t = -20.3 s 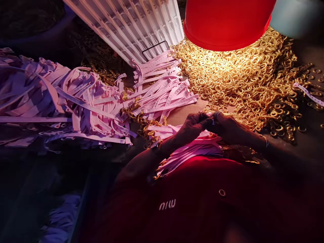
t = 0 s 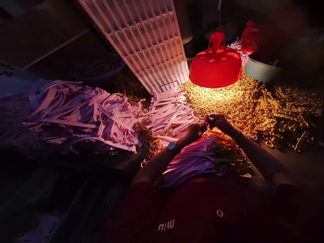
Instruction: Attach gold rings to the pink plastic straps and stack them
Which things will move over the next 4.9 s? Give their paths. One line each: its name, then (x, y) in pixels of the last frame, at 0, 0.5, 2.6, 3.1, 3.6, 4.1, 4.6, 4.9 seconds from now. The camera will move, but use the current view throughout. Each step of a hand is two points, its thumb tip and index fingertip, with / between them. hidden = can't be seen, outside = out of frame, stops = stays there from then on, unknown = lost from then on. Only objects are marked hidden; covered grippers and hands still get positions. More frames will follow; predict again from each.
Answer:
pink plastic strap: (204, 126) (201, 120) (194, 129) (196, 126) (199, 125) stops
left hand: (205, 128)/(202, 131) (203, 127)/(197, 126) (198, 123)/(198, 122) (203, 119)/(201, 121) (202, 124)/(203, 123) (201, 122)/(200, 122) unknown
right hand: (205, 120)/(207, 120) (202, 121)/(205, 117) (214, 108)/(214, 107) (204, 117)/(203, 112) (202, 118)/(206, 122) (201, 116)/(204, 117) (204, 109)/(207, 111) (201, 113)/(203, 118)

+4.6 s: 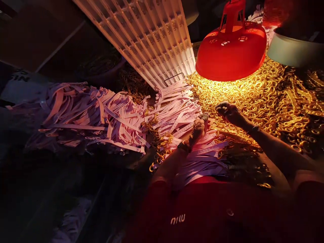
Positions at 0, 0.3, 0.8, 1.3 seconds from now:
pink plastic strap: (208, 123) (209, 124) (209, 124) (218, 139)
right hand: (215, 108)/(218, 109) (212, 112)/(214, 117) (211, 113)/(215, 119) (217, 147)/(219, 140)

